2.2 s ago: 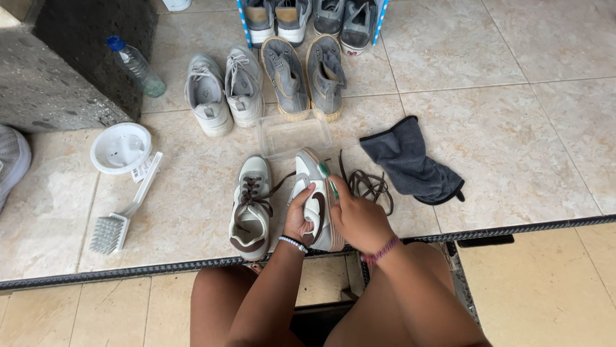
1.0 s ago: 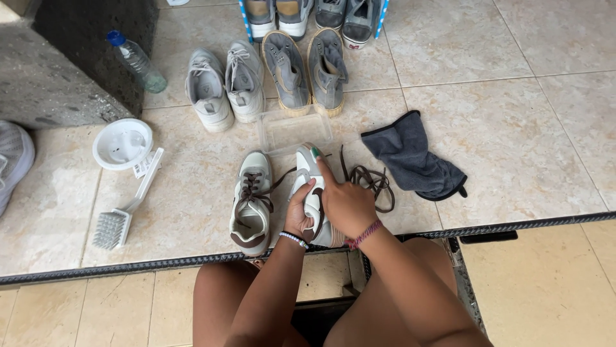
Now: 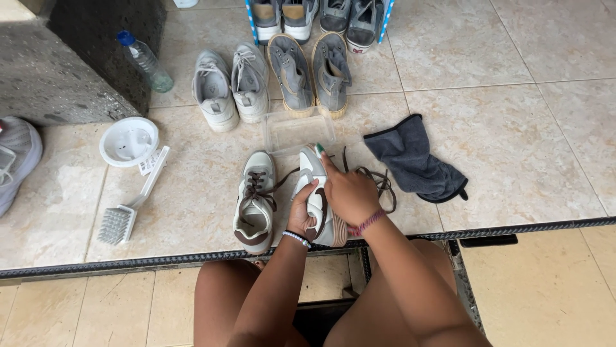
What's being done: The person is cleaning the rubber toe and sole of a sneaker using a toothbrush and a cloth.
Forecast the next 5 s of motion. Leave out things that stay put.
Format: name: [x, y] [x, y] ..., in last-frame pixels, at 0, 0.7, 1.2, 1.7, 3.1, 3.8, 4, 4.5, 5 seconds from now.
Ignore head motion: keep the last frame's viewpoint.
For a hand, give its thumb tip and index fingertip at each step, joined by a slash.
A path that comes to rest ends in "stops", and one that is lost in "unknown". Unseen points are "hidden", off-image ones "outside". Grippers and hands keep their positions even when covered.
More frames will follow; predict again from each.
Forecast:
green toothbrush: [326, 163] [334, 183] [333, 184] [324, 192] [321, 168] [327, 179] [329, 150] [329, 139] [337, 158]
right hand: [329, 184]/[322, 159] [344, 206]/[332, 181] [342, 205]/[331, 179] [333, 214]/[321, 187] [328, 191]/[318, 166] [332, 195]/[333, 179] [339, 170]/[335, 156] [334, 146]/[330, 139] [352, 173]/[339, 163]

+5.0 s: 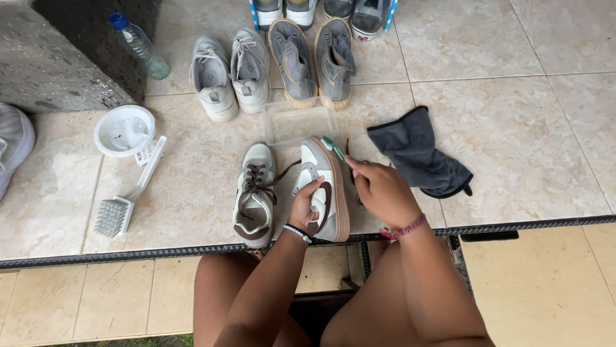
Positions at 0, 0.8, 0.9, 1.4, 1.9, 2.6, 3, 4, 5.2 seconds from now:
green toothbrush: [344, 158] [323, 164] [320, 160] [316, 162] [318, 160] [337, 162] [329, 159] [323, 159] [333, 169]
left hand: [325, 181]/[325, 184] [327, 178]/[328, 179] [326, 176]/[328, 178] [322, 182]/[330, 179] [318, 188]/[324, 185] [323, 176]/[327, 176] stops
right hand: [359, 174]/[345, 163] [338, 186]/[325, 171] [332, 183]/[322, 172] [331, 185]/[318, 172] [332, 186]/[318, 166] [348, 194]/[337, 168] [340, 189]/[329, 162] [334, 188]/[324, 163] [342, 195]/[332, 175]

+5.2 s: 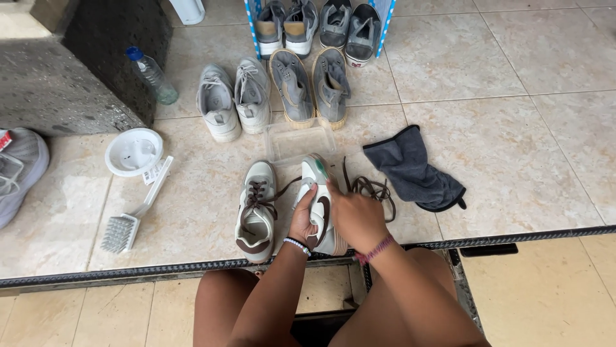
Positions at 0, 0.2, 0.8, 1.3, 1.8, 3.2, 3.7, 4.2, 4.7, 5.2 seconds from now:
green toothbrush: [328, 180] [330, 187] [327, 174] [334, 182] [333, 194] [317, 182] [317, 174] [330, 165] [319, 168] [313, 176]
right hand: [338, 204]/[328, 186] [340, 212]/[331, 194] [334, 197]/[326, 181] [343, 202]/[336, 191] [346, 212]/[336, 203] [322, 205]/[317, 191] [325, 199]/[318, 181] [335, 185]/[330, 169] [327, 191]/[319, 172] [324, 198]/[314, 179]

